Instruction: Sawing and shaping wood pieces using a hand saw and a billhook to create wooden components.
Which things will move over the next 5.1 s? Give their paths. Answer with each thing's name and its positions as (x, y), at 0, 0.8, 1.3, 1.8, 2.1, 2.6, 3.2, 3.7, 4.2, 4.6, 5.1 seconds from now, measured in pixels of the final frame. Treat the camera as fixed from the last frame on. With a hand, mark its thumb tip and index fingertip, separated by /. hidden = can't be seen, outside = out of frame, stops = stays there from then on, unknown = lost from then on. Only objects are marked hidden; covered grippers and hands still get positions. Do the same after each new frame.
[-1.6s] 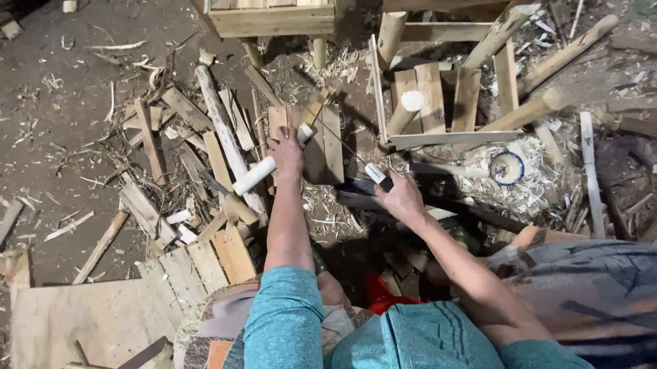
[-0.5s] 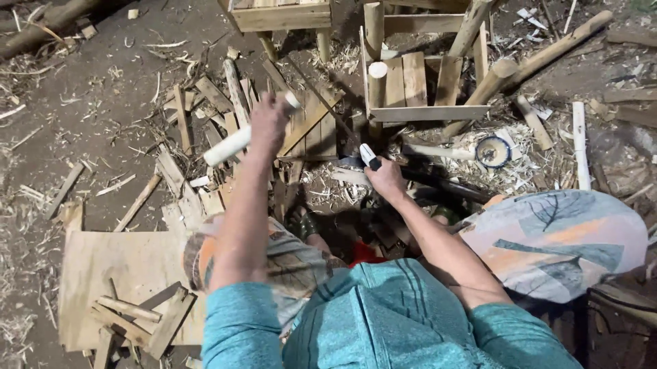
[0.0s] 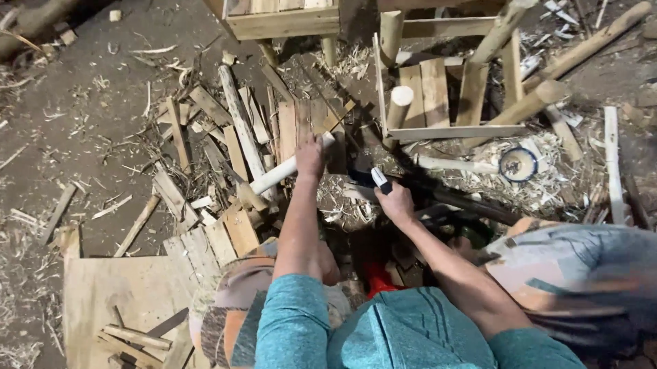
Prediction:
white round wooden dowel: (291, 166) (282, 142) (282, 141) (283, 143) (284, 142) (282, 143) (282, 144) (259, 147) (263, 144) stops
flat wooden slat: (321, 130) (322, 125) (321, 121) (321, 122) (323, 120) (324, 120) (324, 121) (295, 117) (300, 116) (299, 116) (300, 110)
hand saw: (355, 147) (352, 138) (349, 130) (348, 135) (341, 137) (341, 143) (332, 135) (306, 120) (309, 117) (304, 122) (304, 125)
left hand: (330, 155)/(319, 136) (313, 135)/(309, 115) (312, 133)/(308, 116) (312, 129)/(309, 117) (309, 128)/(310, 120) (308, 125)/(310, 118) (308, 124)/(306, 116) (282, 126)/(279, 114) (284, 125)/(280, 112) (281, 119)/(279, 112) (282, 119)/(279, 111)
right hand: (378, 190)/(386, 192) (372, 183)/(381, 183) (373, 176)/(382, 175) (369, 179)/(377, 177) (368, 181)/(375, 177) (363, 186)/(372, 179) (362, 179)/(369, 174) (339, 157)/(345, 152) (341, 155)/(347, 151) (338, 162)/(344, 156) (339, 167)/(347, 158)

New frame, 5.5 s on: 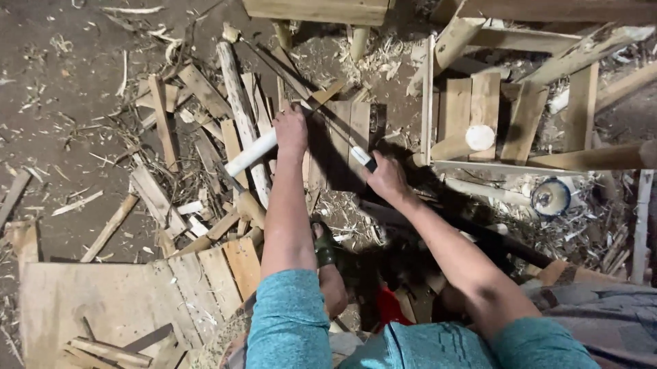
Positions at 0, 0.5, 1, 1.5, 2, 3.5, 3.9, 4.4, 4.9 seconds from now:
white round wooden dowel: (267, 141) (266, 136) (271, 144) (269, 145) (270, 150) (271, 152) (272, 154) (274, 149) (275, 143)
flat wooden slat: (311, 104) (310, 94) (315, 106) (316, 105) (314, 109) (321, 118) (318, 110) stops
hand saw: (322, 119) (316, 113) (340, 145) (323, 125) (331, 140) (333, 138) (335, 140) (326, 123) (335, 126)
right hand: (362, 169)/(371, 155) (353, 173)/(361, 162) (364, 192)/(372, 185) (357, 179)/(364, 169) (363, 192)/(372, 178) (363, 189)/(373, 177) (369, 187)/(378, 177) (360, 174)/(367, 169) (372, 181)/(383, 167)

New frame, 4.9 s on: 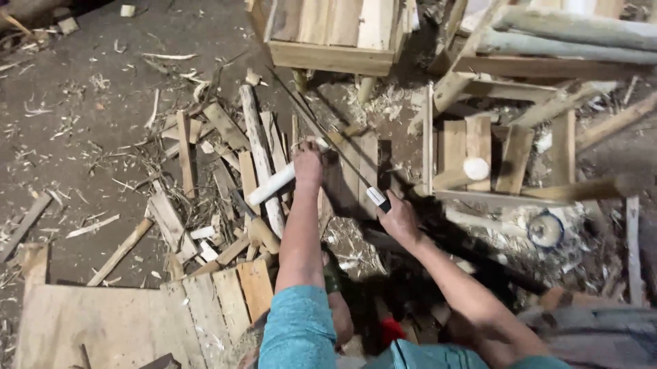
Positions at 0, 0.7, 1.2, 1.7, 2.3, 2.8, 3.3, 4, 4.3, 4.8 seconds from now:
white round wooden dowel: (286, 173) (265, 197) (291, 242) (360, 311) (422, 266) (318, 246) (338, 268) stops
flat wooden slat: (331, 141) (306, 145) (340, 173) (489, 290) (530, 284) (541, 262) (441, 253) (403, 249) (383, 254) (369, 253)
hand saw: (342, 157) (410, 219) (397, 213) (414, 224) (414, 224) (414, 224) (414, 224) (414, 224) (414, 224) (414, 201)
left hand: (311, 154)/(312, 142) (297, 158)/(287, 152) (323, 226)/(314, 201) (414, 287)/(437, 267) (428, 270)/(424, 240) (365, 232)/(367, 220) (387, 245)/(383, 238) (404, 259)/(402, 254) (381, 258)/(386, 256) (367, 257)/(377, 251)
right hand: (377, 206)/(386, 194) (422, 264)/(431, 258) (418, 283)/(422, 269) (541, 323)/(490, 306) (615, 289)/(589, 256) (567, 240)/(547, 243) (461, 220)/(455, 224) (396, 260)/(405, 230) (400, 270)/(414, 237) (411, 257)/(415, 228)

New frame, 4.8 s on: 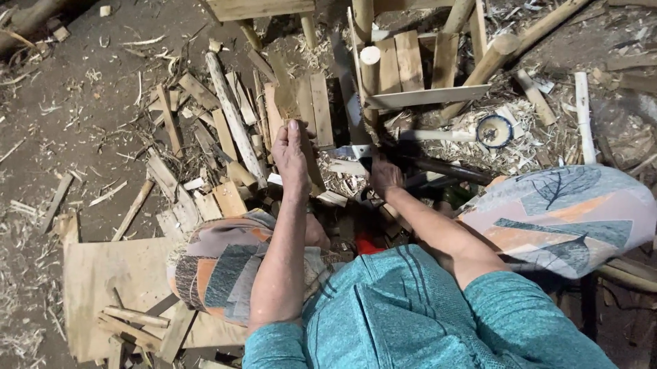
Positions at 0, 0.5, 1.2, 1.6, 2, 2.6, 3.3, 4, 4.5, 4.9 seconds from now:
flat wooden slat: (295, 123) (288, 122) (276, 127) (260, 134) (335, 183) (359, 192) (311, 177) (245, 103) (275, 109) (278, 112)
hand saw: (352, 111) (360, 125) stops
long-handled billhook: (436, 166) (431, 168) (438, 151) (427, 159) (439, 153) (443, 161) (449, 162) (283, 65) (267, 67) (262, 76)
left hand: (290, 123)/(303, 126) (284, 119)/(296, 122) (272, 126)/(284, 129) (256, 130)/(265, 130) (343, 181)/(340, 185) (369, 188)/(362, 189) (310, 158)/(305, 171) (248, 108)/(249, 102) (276, 113)/(275, 116) (273, 116)/(276, 114)
right hand: (371, 177)/(372, 151) (397, 158)/(406, 151) (447, 158)/(447, 148) (429, 165)/(443, 155) (437, 163)/(447, 153) (435, 170)/(440, 157) (457, 170)/(466, 161) (318, 113)/(329, 117) (304, 116)/(304, 101) (302, 120)/(298, 104)

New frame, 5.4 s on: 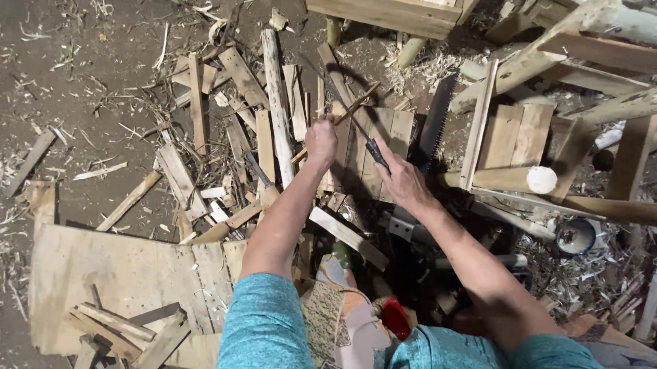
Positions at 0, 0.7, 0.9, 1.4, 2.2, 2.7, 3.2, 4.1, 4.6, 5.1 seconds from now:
flat wooden slat: (335, 123) (335, 117) (335, 113) (338, 114) (339, 115) (339, 112) (339, 113) (341, 120) (353, 118) (360, 118)
long-handled billhook: (375, 152) (380, 150) (381, 150) (386, 152) (387, 150) (386, 149) (385, 150) (387, 153) (394, 152) (411, 152)
left hand: (326, 130)/(331, 129) (331, 123)/(334, 122) (328, 120)/(331, 116) (326, 127)/(326, 123) (325, 129)/(328, 122) (325, 129)/(328, 121) (324, 126)/(328, 122) (338, 126)/(327, 123) (346, 138)/(338, 118) (352, 125)/(350, 121)
right hand: (377, 165)/(375, 139) (381, 164)/(382, 138) (381, 165)/(381, 140) (386, 165)/(385, 141) (385, 164)/(386, 140) (386, 164)/(385, 140) (385, 166)/(384, 141) (387, 168)/(386, 144) (393, 168)/(393, 143) (408, 164)/(410, 139)

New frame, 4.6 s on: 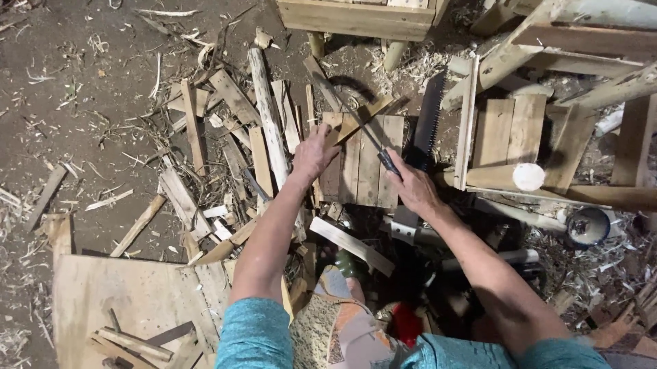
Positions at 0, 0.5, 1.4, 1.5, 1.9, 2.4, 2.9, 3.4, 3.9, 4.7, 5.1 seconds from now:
flat wooden slat: (344, 129) (352, 126) (353, 127) (353, 128) (318, 135) (310, 162) (311, 176) (303, 227) (318, 159) (344, 128) (339, 136)
long-handled billhook: (386, 159) (403, 158) (397, 161) (399, 164) (393, 164) (396, 162) (435, 243) (427, 309) (400, 214) (384, 184) (379, 180)
small plank work stool: (361, 160) (361, 160) (361, 160) (361, 160) (361, 160) (356, 166) (346, 168) stops
left hand: (338, 149)/(329, 131) (345, 135)/(343, 131) (341, 140)/(339, 137) (335, 140)/(336, 137) (328, 154)/(320, 156) (332, 180)/(325, 186) (315, 186)/(317, 198) (306, 249)/(289, 230) (308, 176)/(308, 167) (322, 149)/(318, 143) (318, 150)/(318, 148)
right hand: (387, 175)/(384, 150) (401, 170)/(401, 144) (394, 176)/(392, 150) (396, 176)/(394, 149) (388, 182)/(393, 154) (396, 181)/(398, 152) (428, 265)/(436, 229) (423, 331)/(425, 283) (400, 234)/(399, 204) (384, 199)/(380, 171) (379, 192)/(375, 166)

